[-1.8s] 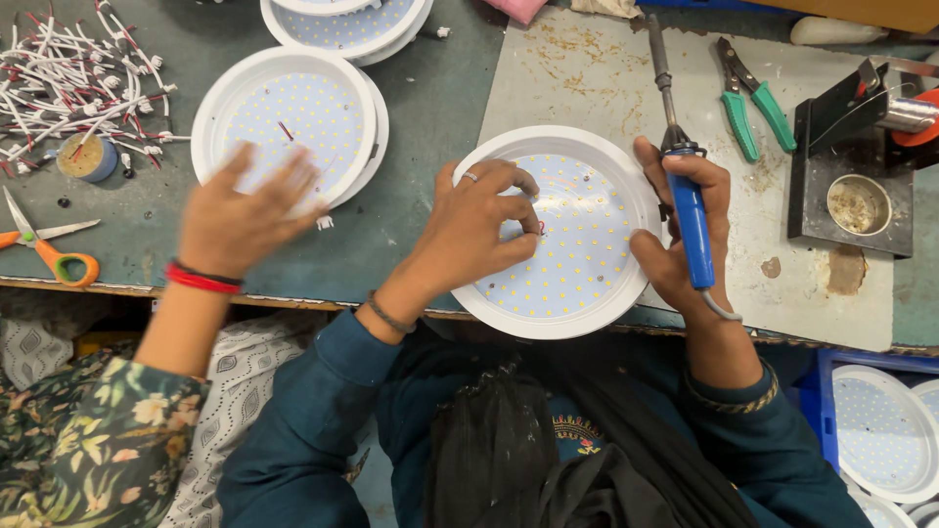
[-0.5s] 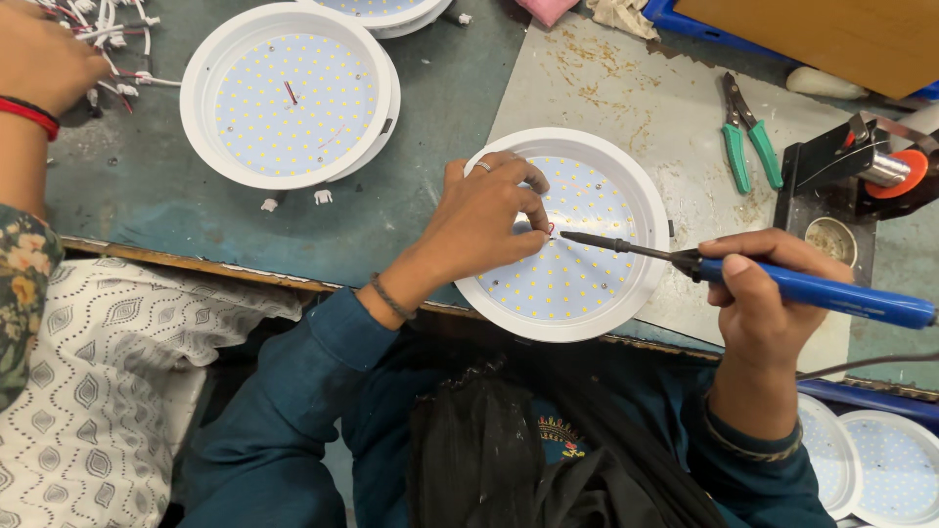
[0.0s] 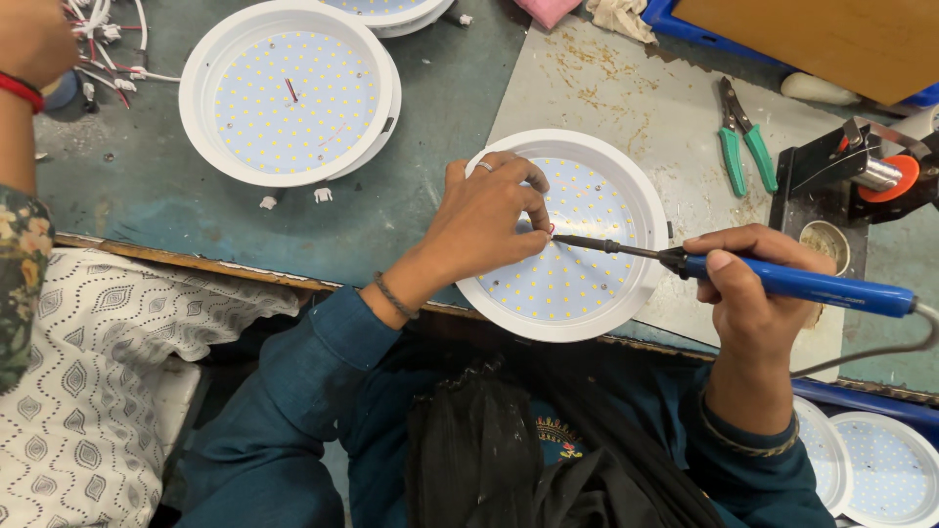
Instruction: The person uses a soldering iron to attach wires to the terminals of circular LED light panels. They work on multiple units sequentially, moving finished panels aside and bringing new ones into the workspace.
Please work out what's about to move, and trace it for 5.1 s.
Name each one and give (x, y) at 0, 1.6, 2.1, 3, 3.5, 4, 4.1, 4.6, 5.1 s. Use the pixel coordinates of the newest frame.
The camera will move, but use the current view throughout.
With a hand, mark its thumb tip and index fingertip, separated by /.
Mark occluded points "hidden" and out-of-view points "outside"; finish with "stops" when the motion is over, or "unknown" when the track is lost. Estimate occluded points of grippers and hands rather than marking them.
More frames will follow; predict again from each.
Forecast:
blue soldering iron: (741, 270) (754, 253) (698, 234) (681, 246) (690, 280) (695, 205) (690, 219) (693, 187) (694, 228)
round white LED panel: (558, 236) (558, 236) (543, 194) outside outside outside outside outside hidden
round white LED panel: hidden hidden (569, 238) (569, 238) (569, 238) (560, 240) (560, 237) (558, 233) (548, 218)
left hand: (538, 242)/(538, 241) (530, 206)/(531, 184) (482, 108)/(484, 103) outside (525, 276)/(528, 255) (537, 291)/(526, 253) (537, 282)/(531, 240) (519, 250)/(530, 217) (532, 240)/(535, 213)
right hand: (723, 256)/(701, 249) (760, 269)/(752, 225) (657, 262)/(701, 209) (619, 281)/(683, 234) (611, 304)/(687, 276) (632, 253)/(698, 198) (629, 265)/(689, 211) (638, 236)/(702, 168) (629, 253)/(694, 214)

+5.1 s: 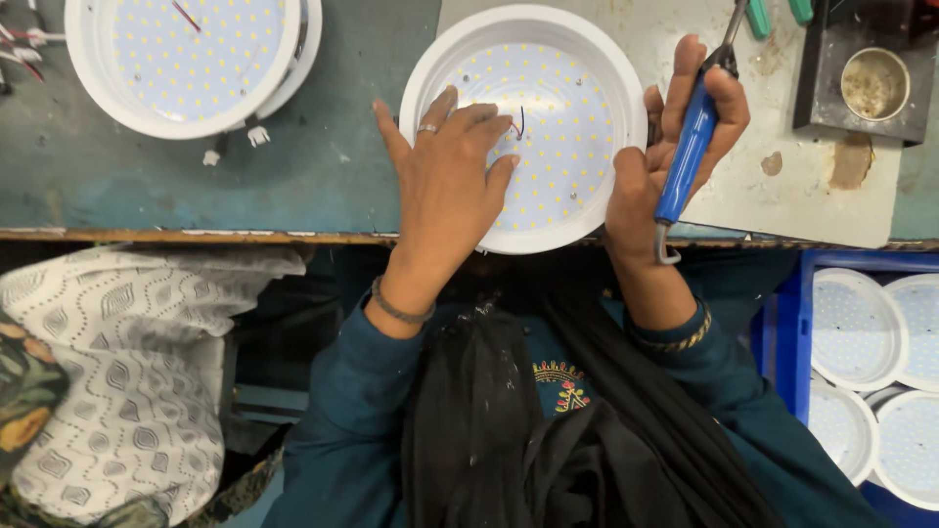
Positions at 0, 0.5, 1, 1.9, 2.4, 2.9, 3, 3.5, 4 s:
blue soldering iron: (707, 103) (691, 68) (670, 65) (705, 115) (704, 116) (817, 117) (841, 137) (736, 160) (725, 153)
round white LED panel: (525, 128) (520, 119) (525, 120) (537, 134) (539, 144) stops
left hand: (509, 158)/(507, 124) (518, 141)/(524, 134) (529, 135)/(521, 132) (526, 141)/(517, 136) (525, 149)/(519, 153) (516, 148)/(508, 149) (517, 147)/(508, 146) (510, 143)/(504, 138) (508, 147)/(502, 147)
right hand: (630, 151)/(704, 82) (629, 131)/(686, 46) (628, 128)/(654, 48) (634, 164)/(699, 90) (642, 170)/(701, 94) (823, 157)/(845, 89) (872, 163)/(857, 108) (720, 141)/(699, 145) (701, 133)/(686, 141)

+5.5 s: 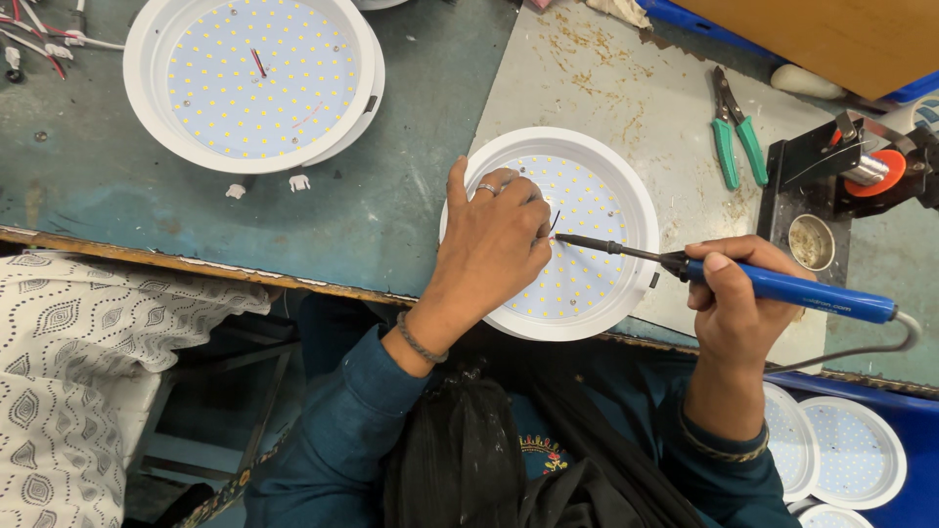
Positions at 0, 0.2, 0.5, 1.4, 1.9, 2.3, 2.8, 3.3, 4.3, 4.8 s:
blue soldering iron: (729, 274) (751, 274) (734, 274) (745, 276) (757, 216) (681, 213) (669, 254) (677, 268) (826, 329) (791, 298)
round white LED panel: (550, 233) (550, 233) (550, 233) (550, 233) (548, 240) (552, 244) (547, 250) (559, 259) (568, 270) (568, 270)
left hand: (544, 237)/(538, 233) (544, 238)/(537, 235) (545, 239)/(537, 234) (542, 240)/(535, 234) (552, 378)/(538, 324) (472, 216)/(495, 166) (554, 265)/(559, 255) (560, 276)/(560, 267) (556, 272)/(547, 266) (555, 275)/(545, 269)
right hand: (720, 258)/(696, 259) (747, 257)/(718, 258) (729, 258)/(702, 259) (740, 259)/(713, 262) (787, 236)/(762, 204) (671, 246)/(685, 203) (630, 286)/(666, 243) (632, 302)/(677, 266) (843, 330)/(819, 302) (797, 283)/(782, 274)

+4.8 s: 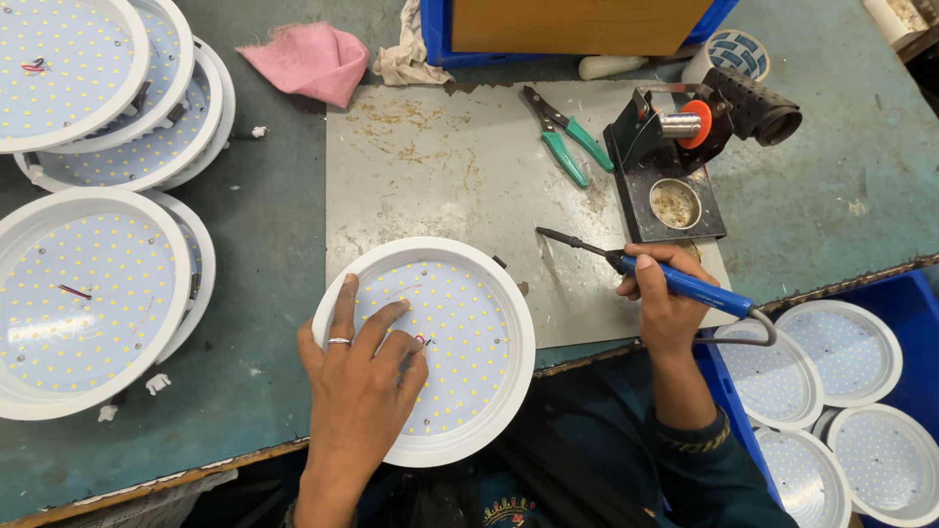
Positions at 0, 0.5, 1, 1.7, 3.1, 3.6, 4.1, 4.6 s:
blue soldering iron: (648, 270) (640, 261) (672, 297) (593, 322) (604, 326) (611, 322) (596, 330) (614, 318)
right hand: (645, 256)/(634, 250) (639, 245)/(627, 239) (697, 288)/(673, 288) (592, 312)/(575, 316) (602, 316)/(594, 310) (610, 308)/(601, 309) (598, 316)/(587, 313) (621, 306)/(603, 311)

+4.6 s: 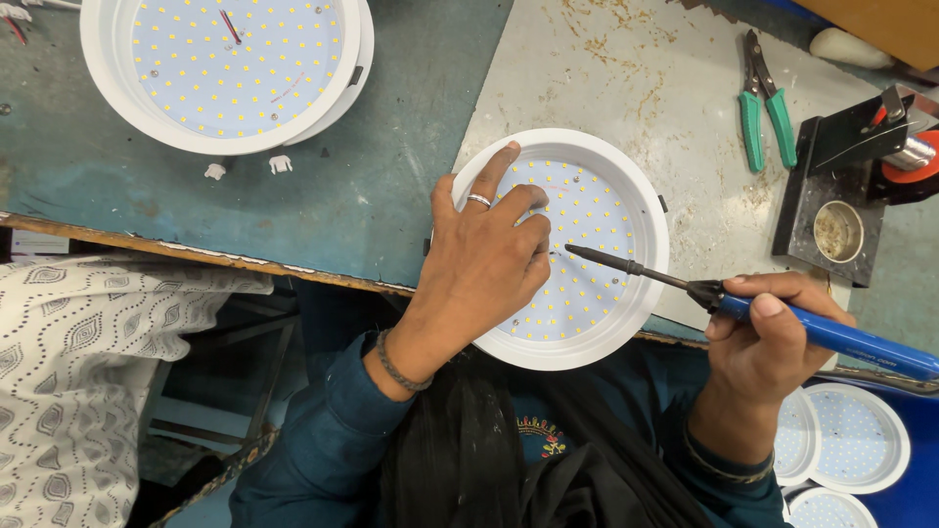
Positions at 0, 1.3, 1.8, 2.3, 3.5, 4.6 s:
blue soldering iron: (754, 311) (711, 303) (661, 284) (724, 219) (714, 210) (800, 334)
round white LED panel: hidden (582, 276) (582, 276) (585, 263) (600, 258) (592, 259)
right hand: (775, 303)/(743, 299) (677, 338)/(711, 296) (606, 320)/(658, 292) (659, 266)/(722, 217) (672, 270)/(710, 215) (823, 344)/(816, 319)

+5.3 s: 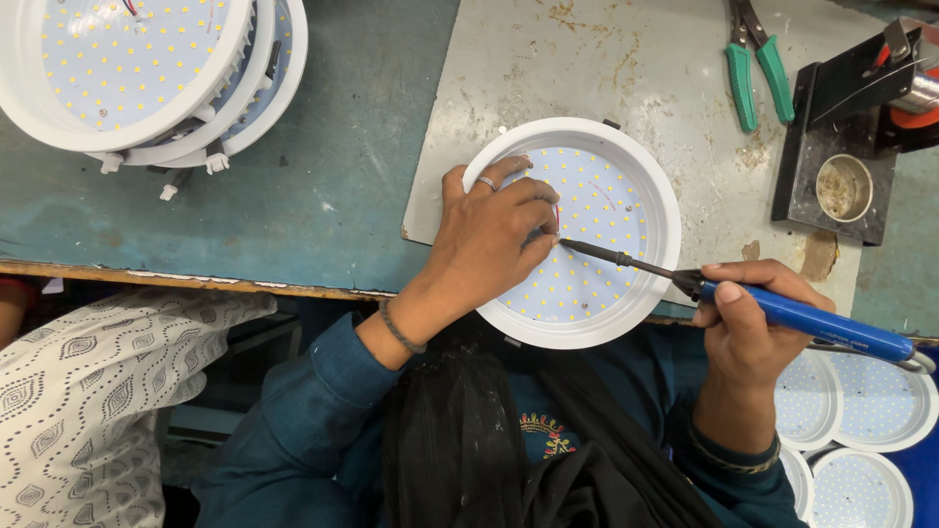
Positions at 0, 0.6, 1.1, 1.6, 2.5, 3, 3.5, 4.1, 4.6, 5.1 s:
blue soldering iron: (738, 296) (749, 300) (739, 297) (744, 297) (762, 299) (742, 295) (756, 298) (765, 299) (874, 265) outside
round white LED panel: (568, 233) (568, 233) (568, 233) (568, 233) (568, 233) (568, 233) (568, 233) (568, 233) (568, 233) (531, 229)
left hand: (550, 240)/(547, 234) (549, 240)/(546, 239) (548, 240)/(548, 235) (548, 242)/(546, 238) (550, 241)/(547, 235) (551, 241)/(548, 235) (550, 239)/(548, 235) (548, 239)/(544, 236) (552, 239)/(551, 230) (487, 330)/(483, 266)
right hand: (728, 282)/(715, 274) (738, 284)/(723, 278) (726, 280)/(714, 274) (732, 280)/(719, 275) (751, 283)/(738, 279) (731, 278)/(717, 273) (745, 282)/(729, 276) (753, 283)/(739, 277) (878, 245)/(863, 237) outside

